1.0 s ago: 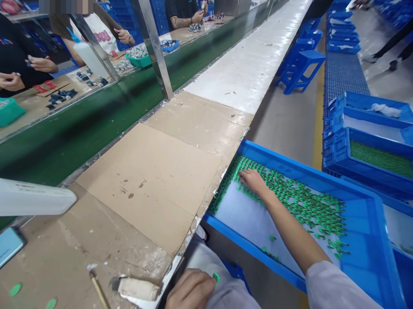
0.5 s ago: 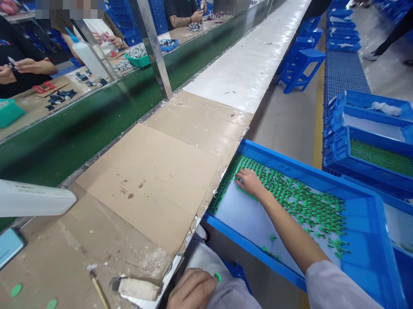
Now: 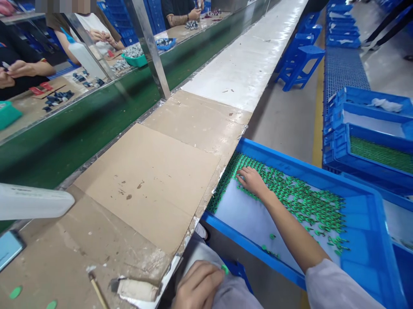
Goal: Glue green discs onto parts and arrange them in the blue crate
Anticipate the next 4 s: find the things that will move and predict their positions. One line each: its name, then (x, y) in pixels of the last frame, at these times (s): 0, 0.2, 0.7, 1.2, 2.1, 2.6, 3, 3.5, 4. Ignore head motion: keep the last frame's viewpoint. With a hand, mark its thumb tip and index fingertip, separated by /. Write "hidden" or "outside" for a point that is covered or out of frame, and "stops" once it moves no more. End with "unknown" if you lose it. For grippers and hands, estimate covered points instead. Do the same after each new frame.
left hand: (220, 283)/(229, 278) (239, 227)/(248, 226) (235, 181)/(237, 183) (234, 182)/(235, 183) (229, 182)/(233, 182) (229, 179)/(236, 175) stops
right hand: (237, 176)/(237, 177) (247, 178)/(244, 180) (267, 218)/(263, 220) (267, 217)/(263, 218) (261, 208)/(256, 208) (237, 180)/(236, 179) (237, 181)/(236, 180) (237, 181)/(235, 180) (245, 178)/(241, 178)

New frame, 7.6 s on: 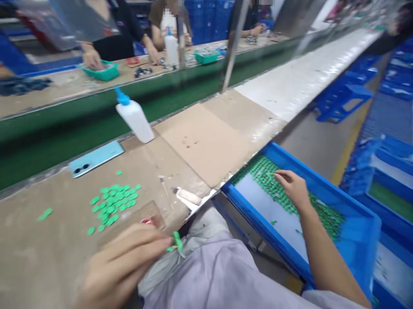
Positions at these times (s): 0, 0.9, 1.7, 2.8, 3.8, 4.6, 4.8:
small bunch of green disc parts: (176, 244) (258, 198) hidden hidden hidden hidden hidden
left hand: (150, 256)/(168, 251) (254, 199)/(259, 199) (253, 177)/(252, 178) (246, 173)/(247, 175) (255, 183)/(254, 185) (230, 236)/(232, 242) (218, 250)/(221, 256)
right hand: (272, 174)/(273, 174) (250, 173)/(248, 173) (256, 184)/(252, 181) (249, 179)/(248, 180) (249, 180)/(247, 180) (243, 184)/(241, 183) (240, 185)/(238, 186)

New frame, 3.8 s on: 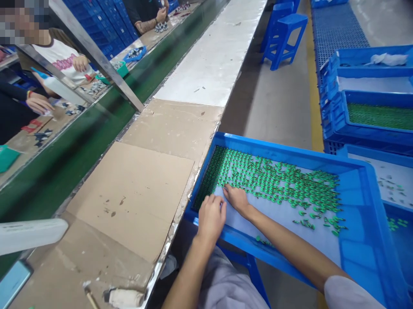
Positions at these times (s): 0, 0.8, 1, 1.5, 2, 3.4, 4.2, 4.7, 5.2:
left hand: (223, 203)/(224, 206) outside outside outside unknown
right hand: (224, 190)/(224, 189) (220, 198)/(219, 195) (217, 203)/(218, 201) unknown

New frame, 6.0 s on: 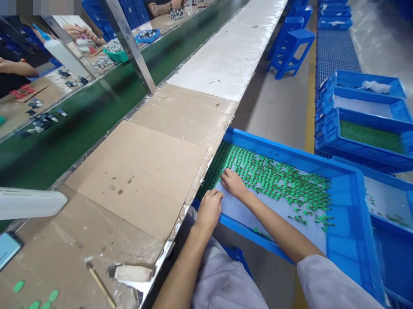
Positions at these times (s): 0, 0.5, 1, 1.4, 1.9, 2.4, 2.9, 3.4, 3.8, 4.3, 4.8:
left hand: (220, 199)/(224, 200) (214, 190)/(219, 189) (217, 184)/(222, 182) (223, 185)/(226, 181) (216, 189)/(217, 188) (217, 185)/(218, 186) (216, 183)/(218, 185) (216, 231)/(220, 235) (214, 248)/(217, 254) outside unknown
right hand: (220, 179)/(221, 180) (221, 180)/(221, 180) (226, 178)/(224, 178) (229, 193)/(226, 190) (223, 189)/(222, 187) (220, 188)/(223, 187) (217, 184)/(223, 186) (219, 186)/(224, 186) (220, 186)/(224, 186) (225, 186)/(223, 189) outside

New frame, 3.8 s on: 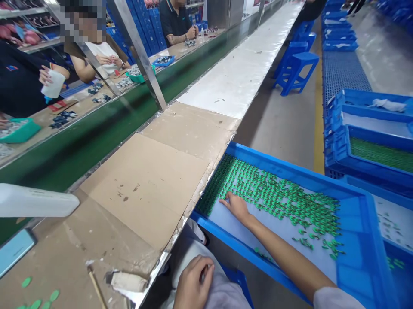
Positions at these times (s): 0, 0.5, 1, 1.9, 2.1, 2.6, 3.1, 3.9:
green disc part: hidden hidden hidden hidden hidden outside hidden (219, 263)
left hand: (211, 265)/(214, 272) outside unknown
right hand: (222, 200)/(227, 200) (226, 200)/(224, 203) outside outside outside outside outside (222, 203)/(221, 205)

